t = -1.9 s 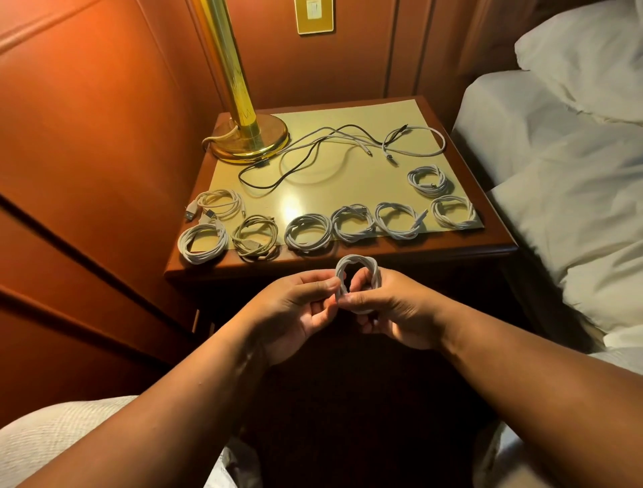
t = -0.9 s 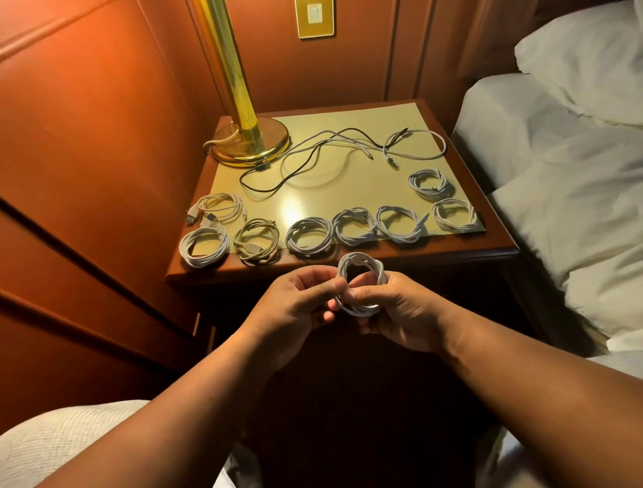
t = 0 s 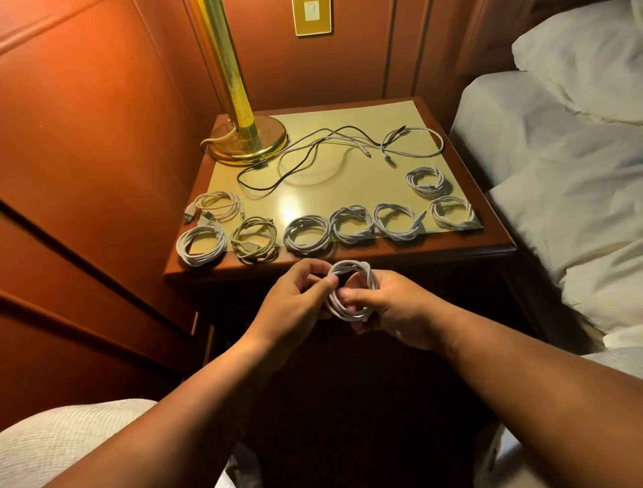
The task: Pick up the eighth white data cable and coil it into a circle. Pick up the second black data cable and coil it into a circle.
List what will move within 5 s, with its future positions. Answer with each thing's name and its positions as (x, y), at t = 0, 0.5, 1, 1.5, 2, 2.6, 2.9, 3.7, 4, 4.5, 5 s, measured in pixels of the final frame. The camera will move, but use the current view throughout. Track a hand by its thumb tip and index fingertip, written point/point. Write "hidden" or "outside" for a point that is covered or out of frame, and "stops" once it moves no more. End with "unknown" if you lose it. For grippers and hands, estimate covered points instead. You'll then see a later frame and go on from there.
white data cable: (352, 291) (336, 288) (311, 221) (281, 191) (281, 198) stops
black data cable: (314, 148) (314, 148) (314, 148) (314, 148) (312, 143) (312, 118) (347, 126) (424, 34) outside outside (378, 119)
left hand: (334, 277)/(338, 272) (323, 285)/(327, 254) (297, 208)/(301, 189) (268, 186)/(271, 180) (252, 195)/(259, 188) (293, 103)/(287, 107) (333, 116)/(337, 114) (355, 112)/(356, 129) (327, 44)/(342, 68) unknown
right hand: (335, 296)/(336, 298) (346, 281)/(336, 282) (338, 220)/(337, 221) (335, 197)/(340, 193) (333, 190)/(335, 188) (343, 108)/(325, 141) (340, 95)/(332, 109) (490, 18)/(479, 9) (500, 8)/(480, 4) outside (419, 132)/(432, 165)

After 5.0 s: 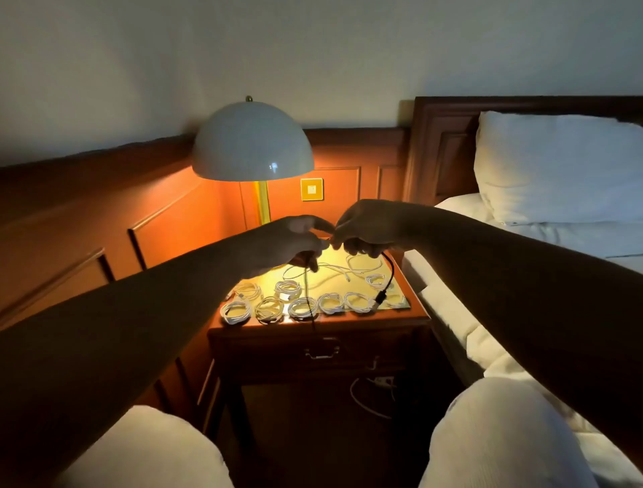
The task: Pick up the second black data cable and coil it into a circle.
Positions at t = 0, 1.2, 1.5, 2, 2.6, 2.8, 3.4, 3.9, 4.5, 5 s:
black data cable: (330, 241) (330, 295) (326, 329) (328, 327) (326, 324) (326, 333) (330, 335) (324, 330) stops
left hand: (319, 234)/(325, 242) (325, 308)/(335, 325) (326, 348)/(323, 356) (326, 335)/(329, 344) (331, 358)/(337, 362) (325, 356)/(325, 358) (331, 336)/(326, 349) (319, 318)/(324, 332) (328, 339)/(329, 335) (325, 338)/(325, 328)
right hand: (334, 243)/(338, 250) (335, 262)/(319, 266) (326, 342)/(330, 352) (331, 332)/(328, 345) (322, 330)/(313, 328) (323, 344)/(330, 356) (330, 334)/(331, 345) (325, 322)/(323, 333) (334, 322)/(330, 332) (327, 322)/(321, 337)

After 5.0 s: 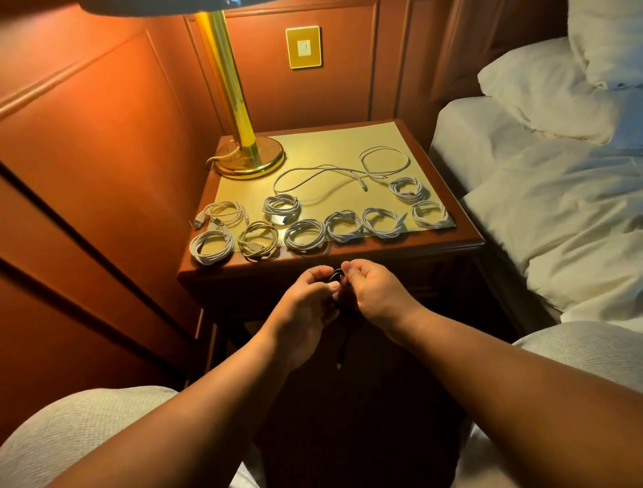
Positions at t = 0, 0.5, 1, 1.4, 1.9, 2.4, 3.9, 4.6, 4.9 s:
black data cable: (342, 289) (342, 285) (356, 276) (356, 292) (341, 285) (358, 278) (329, 282) (339, 228) (348, 190)
left hand: (343, 291)/(340, 270) (335, 294)/(338, 274) (341, 288)/(344, 284) (342, 295)/(347, 296) (330, 276)/(334, 273) (335, 302)/(341, 279) (337, 286)/(331, 290) (344, 233)/(327, 210) (312, 188)/(309, 185)
right hand: (342, 262)/(336, 284) (346, 264)/(347, 282) (369, 249)/(364, 269) (368, 268)/(356, 283) (361, 262)/(350, 282) (373, 251)/(364, 269) (347, 280)/(333, 292) (353, 219)/(349, 224) (360, 182)/(362, 182)

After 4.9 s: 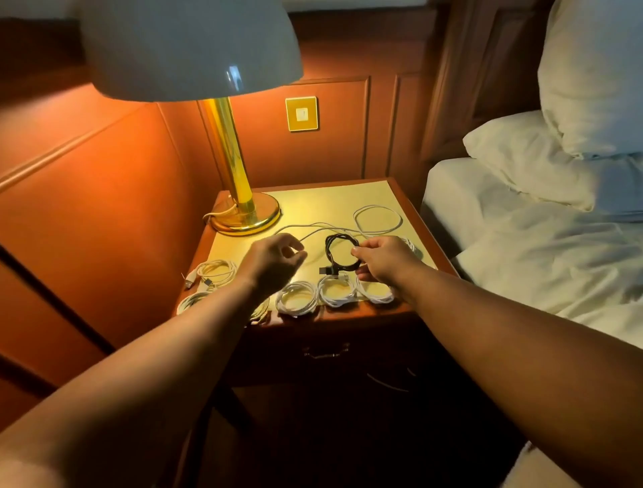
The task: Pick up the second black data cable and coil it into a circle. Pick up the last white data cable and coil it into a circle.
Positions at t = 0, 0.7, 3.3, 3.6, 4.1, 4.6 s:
black data cable: (342, 253) (322, 252) (323, 261) stops
white data cable: (345, 228) (345, 228) (230, 435) (258, 401) (226, 436) (308, 427)
left hand: (305, 253)/(302, 249) (310, 236)/(318, 210) (298, 170)/(304, 191) (326, 260)/(339, 285) (311, 334)/(303, 343) (325, 341)/(340, 348)
right hand: (353, 249)/(355, 247) (332, 246)/(338, 251) (252, 136)/(287, 180) (297, 153)/(262, 155) (314, 326)/(320, 361) (337, 308)/(304, 317)

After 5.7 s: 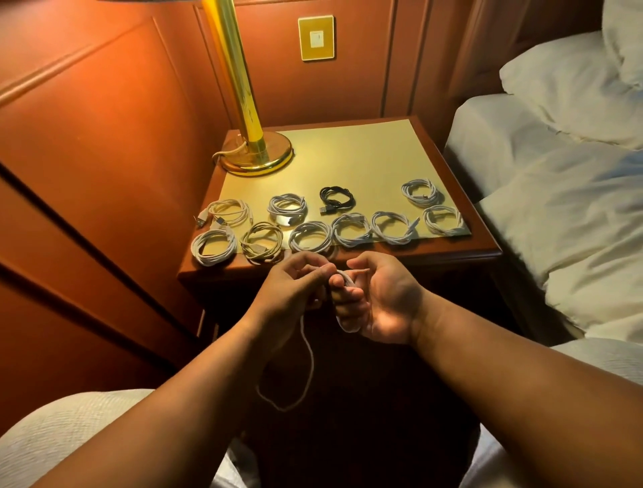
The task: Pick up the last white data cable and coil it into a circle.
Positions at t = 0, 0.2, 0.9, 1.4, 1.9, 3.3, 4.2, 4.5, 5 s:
white data cable: (321, 307) (337, 295) (345, 270) (340, 294) (334, 285) (347, 308) (346, 277) (345, 273) (339, 269)
left hand: (336, 269)/(334, 269) (334, 272)/(346, 272) (340, 296)/(340, 303) (338, 253)/(350, 271) (328, 244)/(356, 264) (361, 295)/(323, 299) (322, 261)/(318, 255) (323, 251)/(328, 251) (342, 267)/(343, 246)
right hand: (346, 261)/(339, 283) (365, 243)/(345, 251) (329, 269)/(338, 296) (344, 259)/(351, 284) (340, 251)/(353, 266) (334, 250)/(330, 289) (347, 242)/(337, 259) (350, 238)/(339, 254) (329, 252)/(333, 256)

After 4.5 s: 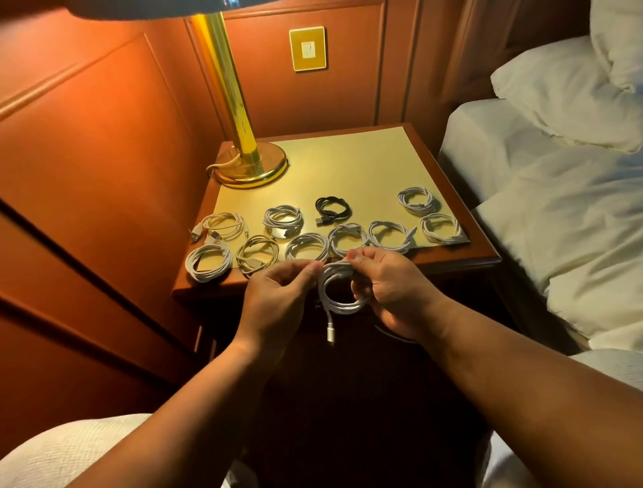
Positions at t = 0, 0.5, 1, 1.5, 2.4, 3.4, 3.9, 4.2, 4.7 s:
white data cable: (343, 288) (337, 285) (339, 284) (336, 295) (340, 285) (340, 287) (342, 280) (342, 281) (336, 277)
left hand: (320, 266)/(325, 266) (339, 283)/(339, 260) (337, 296)/(326, 271) (328, 304)/(327, 274) (332, 291)/(319, 278) (340, 310)/(338, 272) (341, 292)/(332, 256) (329, 265)/(324, 243) (328, 274)/(319, 267)
right hand: (347, 252)/(336, 269) (325, 267)/(330, 270) (333, 266)/(341, 270) (334, 282)/(342, 276) (342, 260)/(336, 268) (344, 258)/(343, 270) (347, 272)/(342, 263) (345, 268)/(326, 271) (343, 267)/(325, 260)

